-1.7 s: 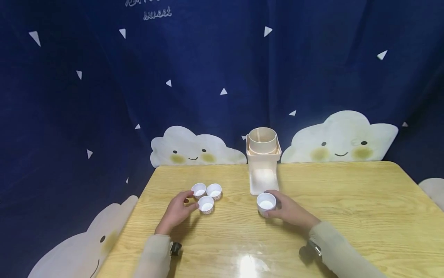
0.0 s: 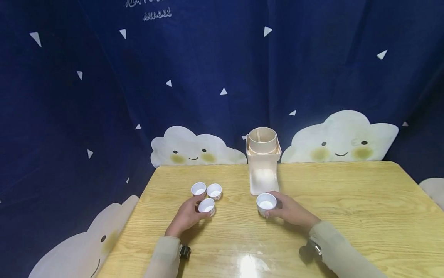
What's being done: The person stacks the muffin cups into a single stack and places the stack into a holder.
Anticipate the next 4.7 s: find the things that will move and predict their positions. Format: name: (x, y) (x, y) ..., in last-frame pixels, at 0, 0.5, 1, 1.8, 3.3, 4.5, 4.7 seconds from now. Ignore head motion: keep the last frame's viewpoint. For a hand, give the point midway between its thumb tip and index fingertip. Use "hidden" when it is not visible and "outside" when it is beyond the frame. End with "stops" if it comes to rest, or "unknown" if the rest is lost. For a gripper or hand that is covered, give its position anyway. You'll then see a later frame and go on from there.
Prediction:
white muffin cup: (207, 207) (217, 205) (225, 202) (252, 196) (265, 201) stops
left hand: (211, 204) (220, 206) (229, 203) (255, 196) (250, 193) (206, 183) (203, 184)

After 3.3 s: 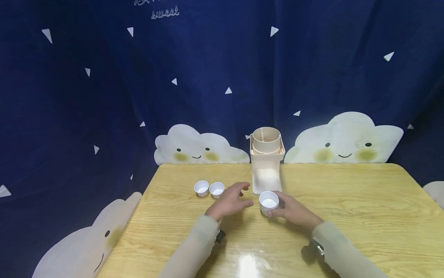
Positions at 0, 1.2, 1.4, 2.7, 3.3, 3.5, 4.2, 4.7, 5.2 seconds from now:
white muffin cup: (201, 188) (201, 188) (201, 188) (200, 186) (199, 182) (200, 178) (218, 181) (230, 188) (240, 191)
left hand: (253, 192) (209, 182) (206, 183) (204, 185) (202, 180) (202, 177) (221, 180) (233, 187) (243, 190)

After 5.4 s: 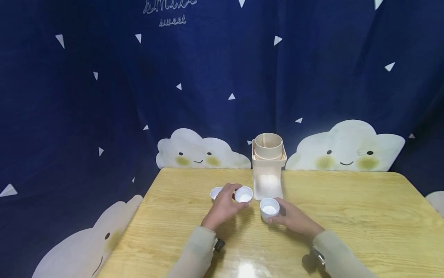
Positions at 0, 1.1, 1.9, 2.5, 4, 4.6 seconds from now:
white muffin cup: (243, 195) (266, 197) (270, 201) (269, 204) stops
left hand: (247, 195) (268, 197) (273, 201) (272, 204) (250, 190) (225, 179)

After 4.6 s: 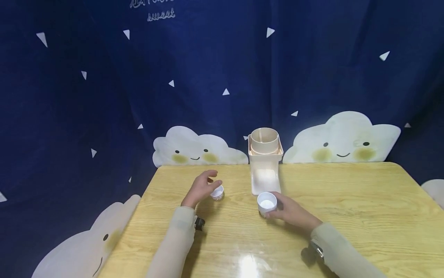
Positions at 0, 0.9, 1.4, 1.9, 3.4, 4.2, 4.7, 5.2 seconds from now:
white muffin cup: (217, 192) (216, 190) (215, 190) (216, 190) (230, 191) (241, 193) (252, 192) (260, 194)
left hand: (221, 176) (220, 188) (218, 188) (219, 189) (235, 190) (246, 192) (256, 192) (263, 192)

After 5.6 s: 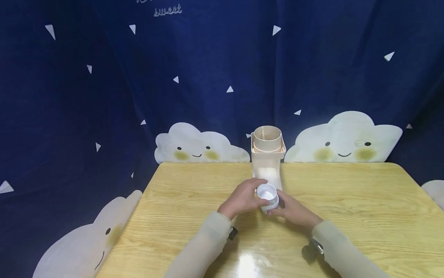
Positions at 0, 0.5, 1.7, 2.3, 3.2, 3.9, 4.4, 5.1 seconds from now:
white muffin cup stack: (269, 205) (270, 205) (270, 202) (280, 204) (286, 202) (292, 197) (302, 184) (309, 159)
white muffin cup: (266, 193) (269, 195) (270, 199) (280, 201) (286, 198) (292, 192) (303, 179) (310, 154)
left hand: (270, 191) (272, 194) (256, 189) (265, 189) (267, 190) (266, 194) stops
right hand: (267, 201) (267, 201) (268, 201) (277, 204) (283, 200) (290, 193) (300, 179) (305, 155)

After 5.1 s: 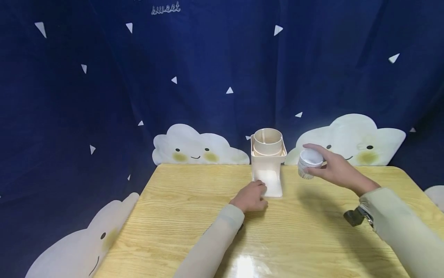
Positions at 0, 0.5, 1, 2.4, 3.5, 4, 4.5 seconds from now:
white muffin cup stack: (310, 163) (313, 145) (308, 130) (267, 127) (267, 133) (269, 133) (266, 139)
white muffin cup: (312, 158) (315, 140) (310, 124) (267, 121) (267, 128) (269, 129) (266, 137)
right hand: (306, 158) (308, 142) (304, 127) (267, 123) (267, 130) stops

